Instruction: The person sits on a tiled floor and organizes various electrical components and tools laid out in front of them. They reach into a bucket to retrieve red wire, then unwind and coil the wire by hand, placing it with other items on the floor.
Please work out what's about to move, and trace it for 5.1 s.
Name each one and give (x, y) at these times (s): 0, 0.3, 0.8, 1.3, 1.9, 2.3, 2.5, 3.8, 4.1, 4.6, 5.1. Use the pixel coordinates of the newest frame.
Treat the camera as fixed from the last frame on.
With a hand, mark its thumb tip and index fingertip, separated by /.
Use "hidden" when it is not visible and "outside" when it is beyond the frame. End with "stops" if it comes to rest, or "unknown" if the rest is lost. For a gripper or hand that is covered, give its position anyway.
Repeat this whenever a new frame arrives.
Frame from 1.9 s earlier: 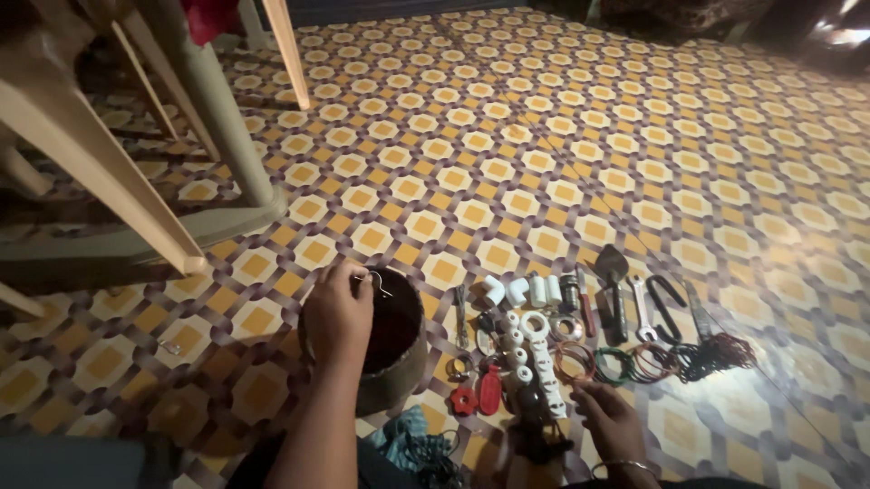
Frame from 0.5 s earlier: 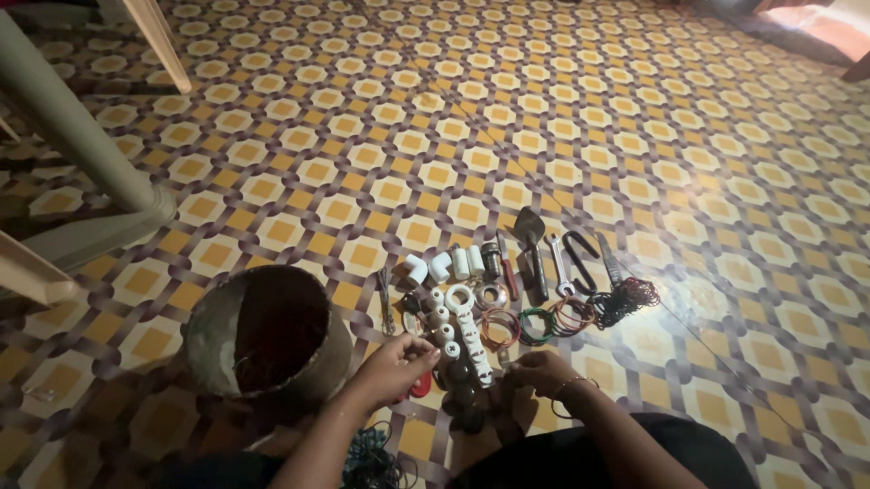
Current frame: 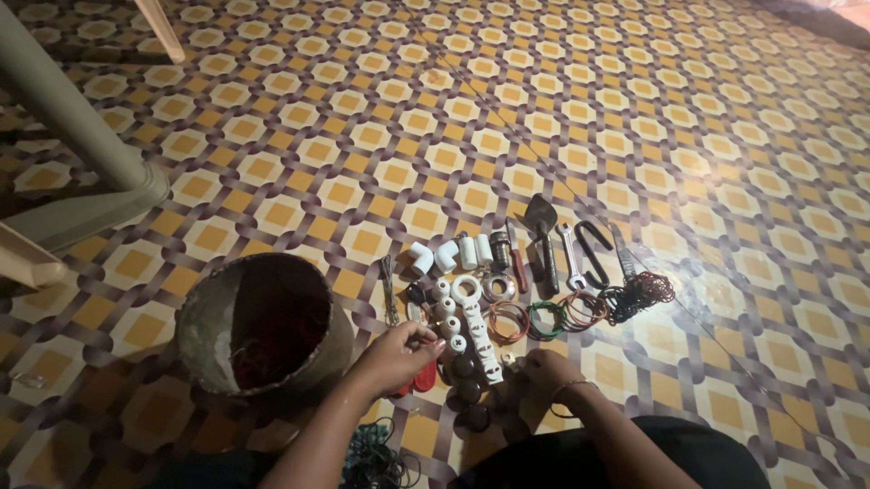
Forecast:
left hand: (441, 349)/(434, 344) (441, 346)/(432, 339) (252, 270)/(244, 266) (283, 333)/(281, 323) (281, 332)/(281, 330) (315, 332)/(316, 330) (318, 331)/(318, 327) (324, 308)/(320, 294) (325, 315)/(321, 299) (312, 328)/(319, 313) (289, 309)/(281, 302)
right hand: (523, 366)/(529, 368) (523, 376)/(528, 371) (524, 338)/(530, 332) (516, 341)/(520, 335) (514, 344)/(517, 338) (512, 345)/(516, 339) stops

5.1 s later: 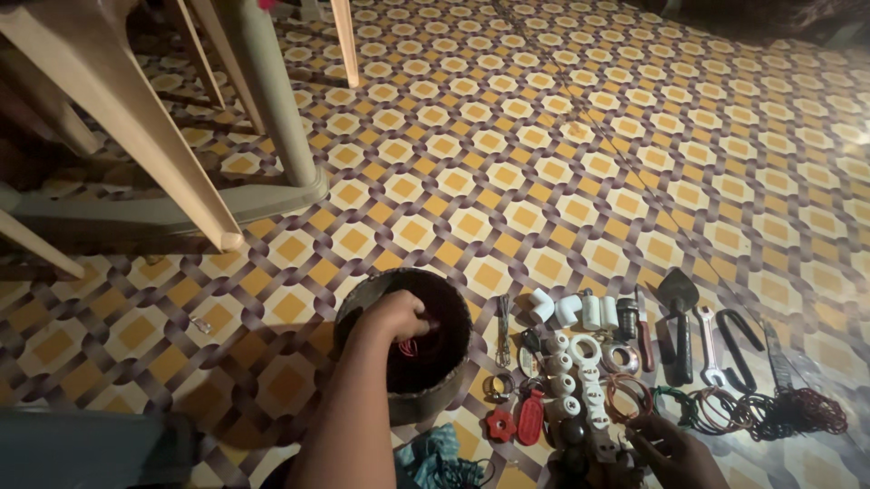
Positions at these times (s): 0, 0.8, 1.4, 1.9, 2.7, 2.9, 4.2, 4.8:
large red wire coil: (409, 345) (416, 322) (422, 302) (460, 461) (457, 430) stops
left hand: (429, 330)/(420, 320) (403, 333)/(402, 330) (399, 297)/(398, 292) (453, 472)/(457, 452) (400, 308)/(395, 295) (405, 329)/(409, 322) (414, 320)/(406, 322) (407, 345)/(398, 336)
right hand: (632, 434)/(635, 428) (629, 443)/(631, 435) (626, 437)/(628, 427) (623, 447)/(625, 435) (624, 434)/(626, 420) (613, 426)/(613, 411) (617, 424)/(616, 414) (615, 431)/(613, 418)

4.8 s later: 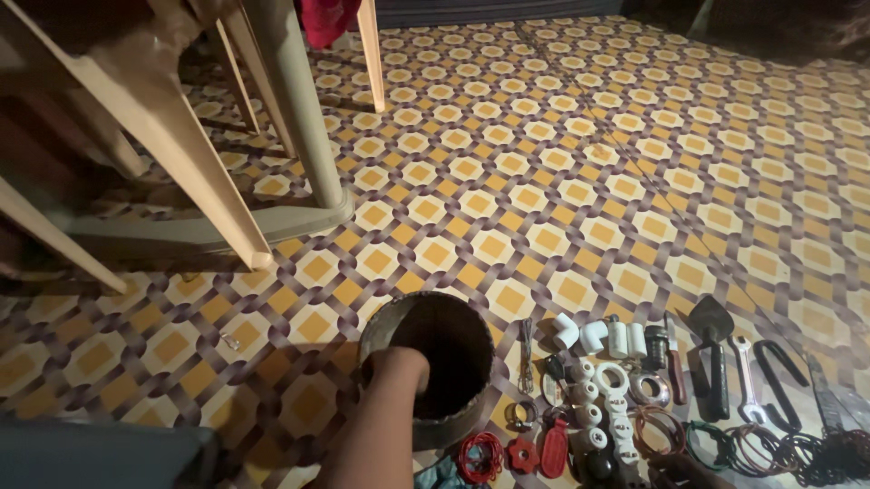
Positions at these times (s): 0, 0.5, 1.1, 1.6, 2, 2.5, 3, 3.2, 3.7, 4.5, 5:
small red wire coil: hidden (439, 377) (428, 347) (424, 364) (411, 365) (406, 372) (403, 369) (402, 369) (396, 369) (406, 369) (390, 363)
small red wire coil: hidden hidden (439, 335) (448, 348) (437, 337) (418, 352) hidden hidden hidden hidden hidden
left hand: (428, 369)/(420, 360) (438, 370)/(433, 364) (435, 286)/(424, 321) (452, 307)/(441, 347) (431, 303)/(434, 325) (417, 290)/(420, 319) (436, 300)/(427, 337) (419, 290)/(421, 337) (414, 297)/(419, 334) (435, 322)/(439, 335) (413, 314)/(422, 314)
right hand: (643, 466)/(641, 452) (639, 468)/(638, 453) (638, 477)/(633, 454) (643, 482)/(630, 455) (573, 416)/(571, 394) (437, 349)/(440, 340) (427, 368)/(437, 338) (429, 364)/(428, 346) (437, 359)/(446, 335) (438, 356)/(431, 337) (448, 347)/(447, 334)

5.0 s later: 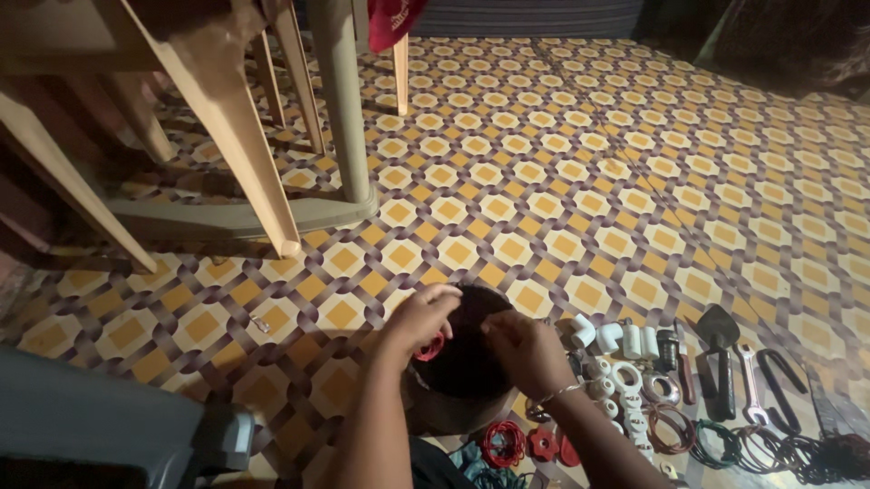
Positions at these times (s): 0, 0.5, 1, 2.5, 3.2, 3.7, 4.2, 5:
small red wire coil: (430, 348) (437, 362) hidden outside stops
left hand: (454, 302)/(460, 303) (490, 330)/(476, 320) (465, 331)/(460, 333) outside/(580, 488) (620, 468)/(592, 474) (659, 472)/outside (565, 447)/(560, 445) outside
right hand: (488, 333)/(487, 322) (518, 318)/(501, 313) (532, 321)/(538, 331) outside outside/(666, 487) outside outside outside

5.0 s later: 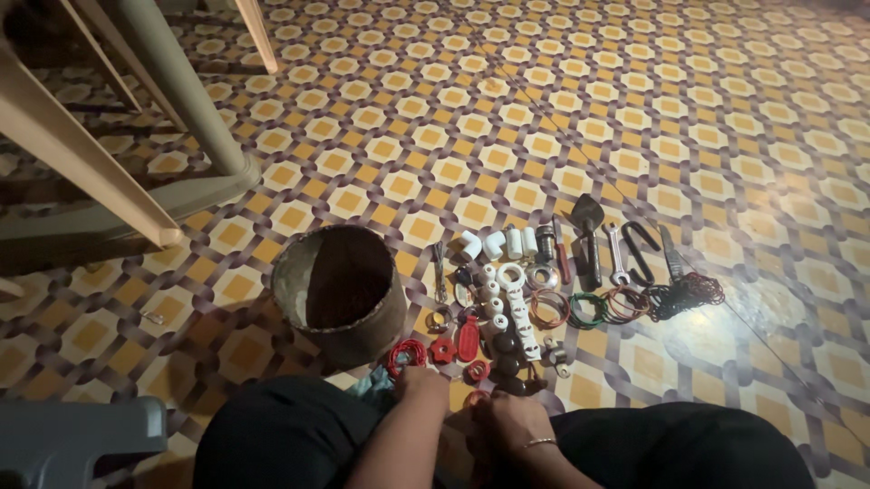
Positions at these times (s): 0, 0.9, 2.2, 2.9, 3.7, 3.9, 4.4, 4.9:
left hand: (438, 400)/(434, 390) (462, 395)/(465, 380) (463, 370)/(457, 367) (459, 371)/(451, 366) (435, 365)/(434, 363) (438, 367)/(435, 363) (464, 367)/(457, 355) (448, 348)/(445, 343)
right hand: (479, 419)/(485, 413) (511, 386)/(513, 382) (505, 382)/(499, 377) (518, 371)/(512, 365) (486, 416)/(481, 393) (488, 412)/(474, 378) (479, 412)/(478, 381) (480, 410)/(481, 383)

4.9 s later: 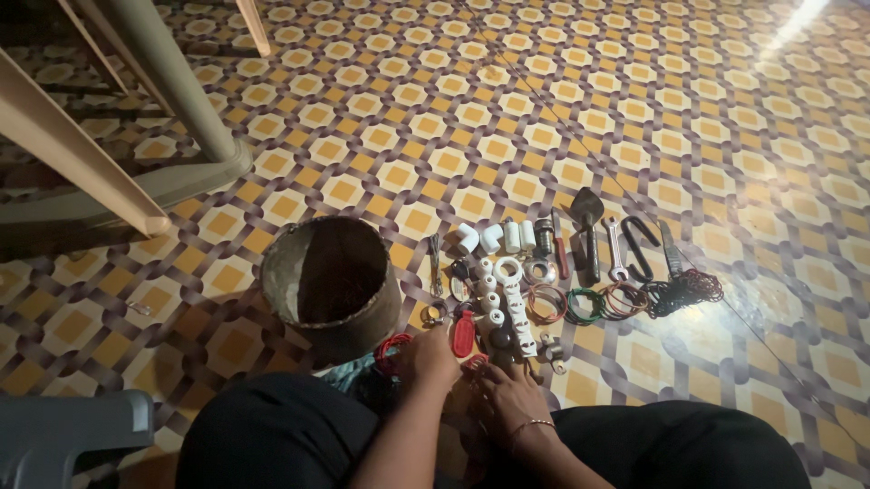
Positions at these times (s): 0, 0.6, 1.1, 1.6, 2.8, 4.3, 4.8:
large red wire coil: (394, 355) (394, 355) (378, 356) (366, 357) (558, 399) (554, 352) (543, 355)
left hand: (445, 343)/(442, 339) (448, 342)/(444, 330) (418, 358)/(415, 348) (417, 345)/(408, 332) (521, 377)/(529, 358) (540, 360)/(535, 352) (533, 361)/(526, 350)
right hand: (478, 407)/(479, 380) (494, 412)/(481, 406) (500, 382)/(494, 372) (501, 376)/(490, 362) (556, 390)/(540, 383) (560, 361)/(545, 362) (556, 366)/(540, 365)

